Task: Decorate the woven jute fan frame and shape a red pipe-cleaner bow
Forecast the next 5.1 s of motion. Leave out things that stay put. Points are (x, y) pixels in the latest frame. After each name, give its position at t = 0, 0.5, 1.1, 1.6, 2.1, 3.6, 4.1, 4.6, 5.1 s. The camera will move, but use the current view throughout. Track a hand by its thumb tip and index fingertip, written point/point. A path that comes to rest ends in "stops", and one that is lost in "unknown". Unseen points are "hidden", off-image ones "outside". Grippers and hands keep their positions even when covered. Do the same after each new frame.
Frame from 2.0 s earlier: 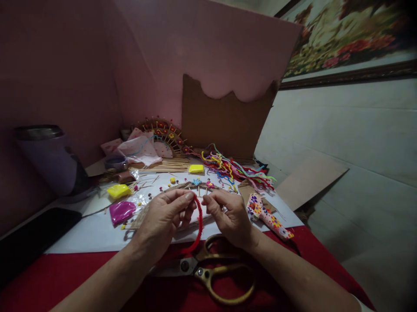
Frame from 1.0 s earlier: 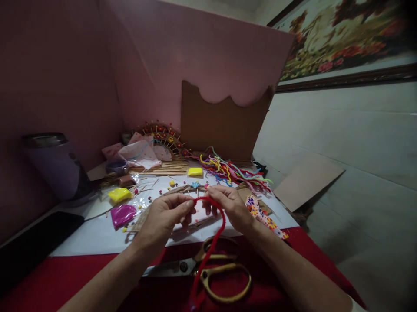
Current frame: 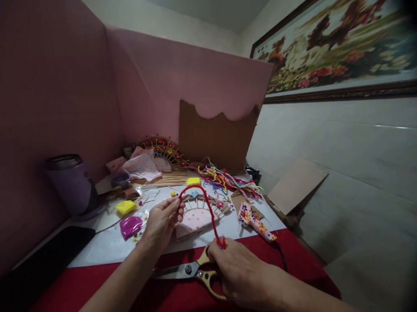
red pipe cleaner: (207, 202) (217, 205) (194, 205) (189, 206) (190, 207) (208, 257) (208, 253) (211, 247) (211, 245)
left hand: (182, 203)/(181, 200) (185, 203)/(184, 201) (194, 205)/(193, 210) (189, 202)/(187, 209) (189, 202)/(189, 213) (193, 206)/(192, 216) (194, 204)/(191, 217) (195, 205)/(189, 216) (193, 208)/(189, 222)
right hand: (229, 277)/(216, 267) (226, 250)/(212, 233) (198, 209)/(190, 206) (192, 212)/(188, 216) (196, 210)/(190, 210) (197, 211)/(192, 212) (199, 214)/(194, 219) (202, 211)/(197, 215) (200, 212)/(194, 215)

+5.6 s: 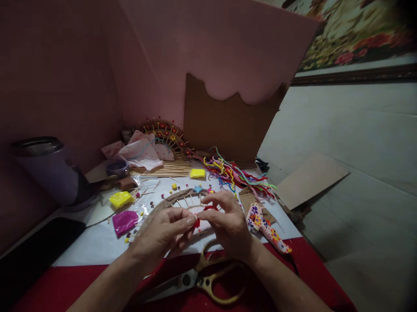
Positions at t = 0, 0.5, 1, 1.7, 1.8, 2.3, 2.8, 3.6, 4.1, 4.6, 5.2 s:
red pipe cleaner: (207, 210) (211, 195) (201, 180) (188, 189) (185, 187) (194, 192) (192, 193) (186, 196) (193, 195) (182, 193) (177, 200)
left hand: (196, 217)/(191, 230) (198, 221)/(198, 230) (196, 213)/(194, 225) (197, 213)/(191, 229) (198, 214)/(191, 230) (204, 218)/(191, 232) (194, 222)/(203, 213) (199, 220)/(198, 213) (199, 227)/(198, 221) (195, 214)/(190, 211) (185, 209)/(188, 208)
right hand: (210, 213)/(199, 220) (206, 220)/(201, 220) (202, 222)/(191, 218) (207, 223)/(194, 219) (208, 224)/(194, 219) (206, 228)/(196, 229) (210, 223)/(197, 220) (206, 218)/(197, 214) (202, 226)/(196, 233) (199, 218)/(196, 218) (205, 210)/(204, 214)

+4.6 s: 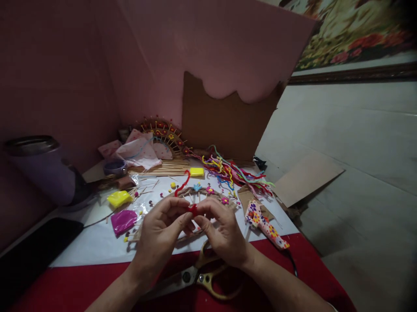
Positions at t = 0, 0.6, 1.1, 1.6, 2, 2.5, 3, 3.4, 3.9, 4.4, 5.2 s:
red pipe cleaner: (181, 191) (176, 198) (198, 207) (196, 207) (197, 208) (198, 210) (198, 213) (201, 210) (200, 210) (191, 208) (175, 192)
left hand: (195, 212)/(189, 209) (184, 207)/(188, 206) (186, 215)/(194, 211) (188, 216)/(194, 213) (189, 216)/(195, 215) (190, 217)/(196, 218) (195, 218)/(196, 224) (194, 216)/(197, 218) (195, 218)/(198, 221) (184, 209)/(186, 211) (200, 217)/(200, 216)
right hand: (199, 216)/(195, 216) (204, 208)/(203, 211) (203, 207)/(201, 211) (202, 207)/(199, 214) (203, 209)/(198, 209) (202, 212)/(200, 213) (197, 214)/(198, 217) (202, 210)/(203, 214) stops

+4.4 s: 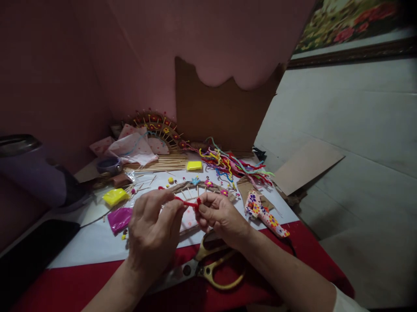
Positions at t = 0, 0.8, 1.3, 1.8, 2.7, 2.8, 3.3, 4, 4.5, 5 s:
red pipe cleaner: (186, 204) (169, 188) (192, 184) (205, 183) (213, 187) (206, 178) (201, 187) (190, 206) (191, 204) (190, 202)
left hand: (180, 205)/(182, 207) (196, 213)/(197, 211) (191, 214)/(199, 214) (186, 215)/(199, 216) (188, 215)/(198, 218) (189, 214)/(197, 217) (194, 214)/(191, 198) (193, 208)/(188, 212) (193, 209)/(192, 210) (193, 209)/(194, 205)

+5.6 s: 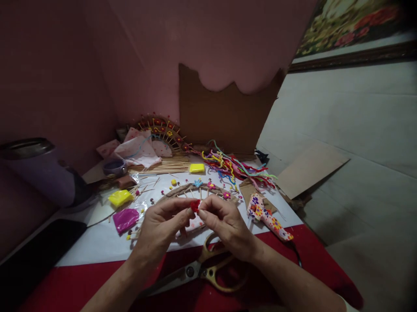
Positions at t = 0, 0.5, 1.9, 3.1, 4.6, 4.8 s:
red pipe cleaner: (195, 205) (197, 210) (194, 217) (186, 206) (192, 209) (192, 207)
left hand: (196, 209)/(197, 203) (194, 216)/(198, 211) (195, 215)/(191, 224) (188, 209)/(189, 217) (186, 204)/(188, 213) (186, 203)/(185, 214)
right hand: (202, 212)/(203, 219) (200, 218)/(206, 223) (196, 209)/(203, 217) (193, 209)/(188, 212) (196, 212)/(192, 215) (197, 211)/(192, 213)

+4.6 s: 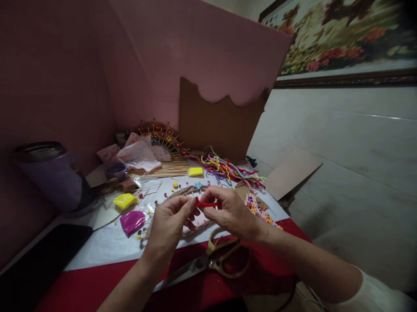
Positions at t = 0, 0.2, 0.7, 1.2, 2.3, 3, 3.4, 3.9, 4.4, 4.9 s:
red pipe cleaner: (203, 205) (203, 203) (195, 200) (201, 202) (193, 198) (193, 199) (194, 199) (198, 201) stops
left hand: (199, 200)/(199, 209) (198, 199)/(197, 210) (191, 196)/(197, 207) (201, 202)/(203, 208) (197, 200)/(195, 203) (195, 200)/(191, 205) (193, 195)/(197, 203) (199, 200)/(197, 212) (201, 204)/(196, 213) (200, 204)/(194, 214)
right hand: (206, 208)/(203, 210) (207, 207)/(203, 208) (204, 200)/(202, 205) (208, 196)/(206, 203) (202, 205)/(199, 211) (197, 203)/(197, 206) (198, 199)/(206, 206) (199, 203)/(207, 209) (201, 206)/(209, 212) (207, 205)/(210, 213)

